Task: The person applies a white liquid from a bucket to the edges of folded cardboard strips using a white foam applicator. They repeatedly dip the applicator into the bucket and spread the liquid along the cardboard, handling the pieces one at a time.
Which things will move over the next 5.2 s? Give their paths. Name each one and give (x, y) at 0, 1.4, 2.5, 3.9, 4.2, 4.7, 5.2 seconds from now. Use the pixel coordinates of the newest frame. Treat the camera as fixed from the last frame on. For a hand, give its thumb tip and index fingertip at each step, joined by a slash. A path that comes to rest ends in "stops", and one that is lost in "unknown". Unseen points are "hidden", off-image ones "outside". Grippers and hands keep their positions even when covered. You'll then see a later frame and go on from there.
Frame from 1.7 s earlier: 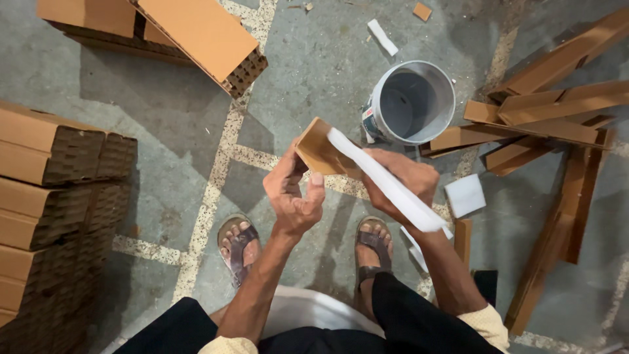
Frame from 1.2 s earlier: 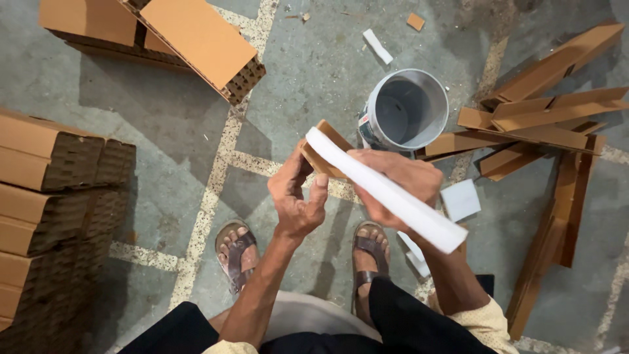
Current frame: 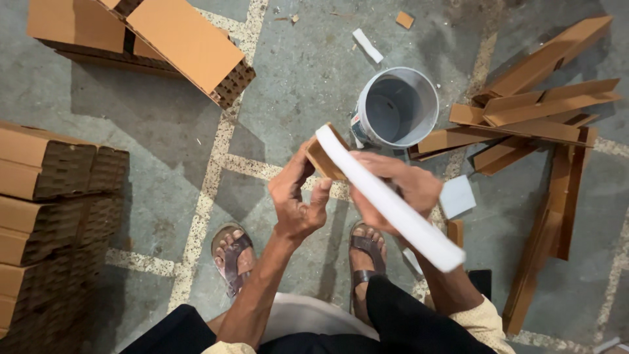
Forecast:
notched brown cardboard angle strip: (325, 159) (326, 154) (324, 163) (316, 167) (311, 170) (308, 171) (306, 174)
long white foam applicator: (387, 198) (385, 188) (418, 88) (387, 111) (316, 159) (294, 104) (294, 108)
left hand: (326, 177)/(311, 138) (322, 175)/(309, 137) (300, 169)/(330, 169) (305, 180)/(316, 170) (302, 184)/(310, 172) (299, 186)/(307, 178) (297, 186)/(309, 183)
right hand: (351, 195)/(364, 163) (364, 172)/(366, 161) (407, 100)/(410, 88) (378, 140)/(376, 134) (319, 164)/(308, 153) (293, 114)/(288, 109) (305, 126)/(305, 122)

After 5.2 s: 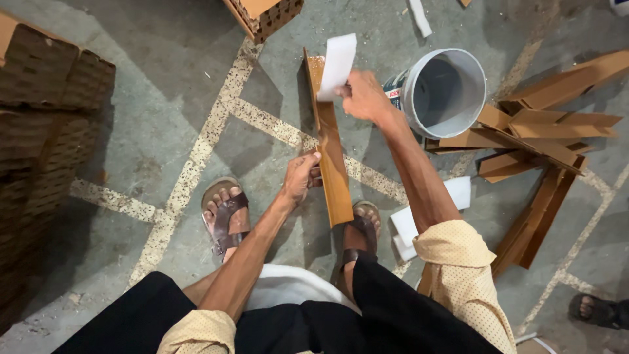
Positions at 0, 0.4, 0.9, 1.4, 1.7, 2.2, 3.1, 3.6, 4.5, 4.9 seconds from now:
notched brown cardboard angle strip: (329, 143) (325, 138) (324, 139) (323, 138) (322, 137) (333, 133) (325, 136) (280, 83) (314, 83) (341, 70)
long white foam applicator: (337, 67) (343, 129) (356, 67) (370, 56) (336, 64) (336, 180) (520, 94) (450, 82) (521, 113) (522, 125)
left hand: (317, 153)/(328, 152) (314, 153)/(324, 147) (310, 150)/(320, 150) (308, 150)/(320, 148) (308, 148)/(317, 147) (315, 144)/(325, 141) (308, 128)/(316, 125) (229, 100)/(248, 89) (330, 96)/(324, 72) (357, 94)/(354, 68)
right hand: (343, 91)/(344, 87) (352, 151)/(342, 145) (351, 89)/(347, 85) (360, 88)/(358, 89) (340, 86)/(337, 77) (346, 199)/(338, 191) (492, 102)/(498, 92) (441, 100)/(444, 99) (518, 115)/(511, 116) (521, 128)/(511, 128)

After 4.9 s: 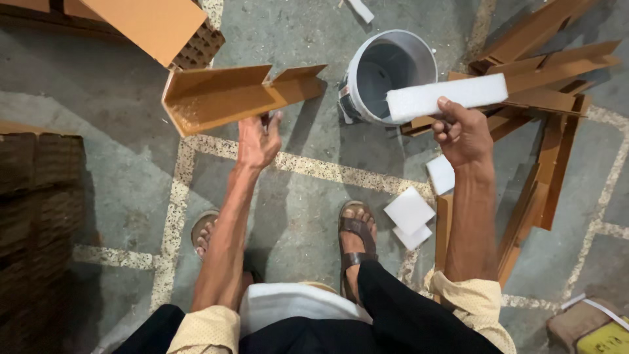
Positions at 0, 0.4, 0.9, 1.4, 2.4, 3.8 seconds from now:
notched brown cardboard angle strip: (255, 96) (280, 50) (280, 101) (268, 115) (297, 112) (291, 131)
long white foam applicator: (446, 97) (444, 103) (444, 84) (386, 86) (439, 106) (290, 96)
left hand: (280, 114)/(268, 91) (297, 75)/(270, 42) (263, 114)/(291, 115) (280, 154)/(299, 151) (305, 168)/(316, 164) (299, 179)/(308, 176)
right hand: (444, 101)/(439, 103) (447, 107)/(442, 106) (439, 92)/(434, 89) (378, 73)/(373, 73) (436, 114)/(432, 114) (301, 119)/(295, 102)

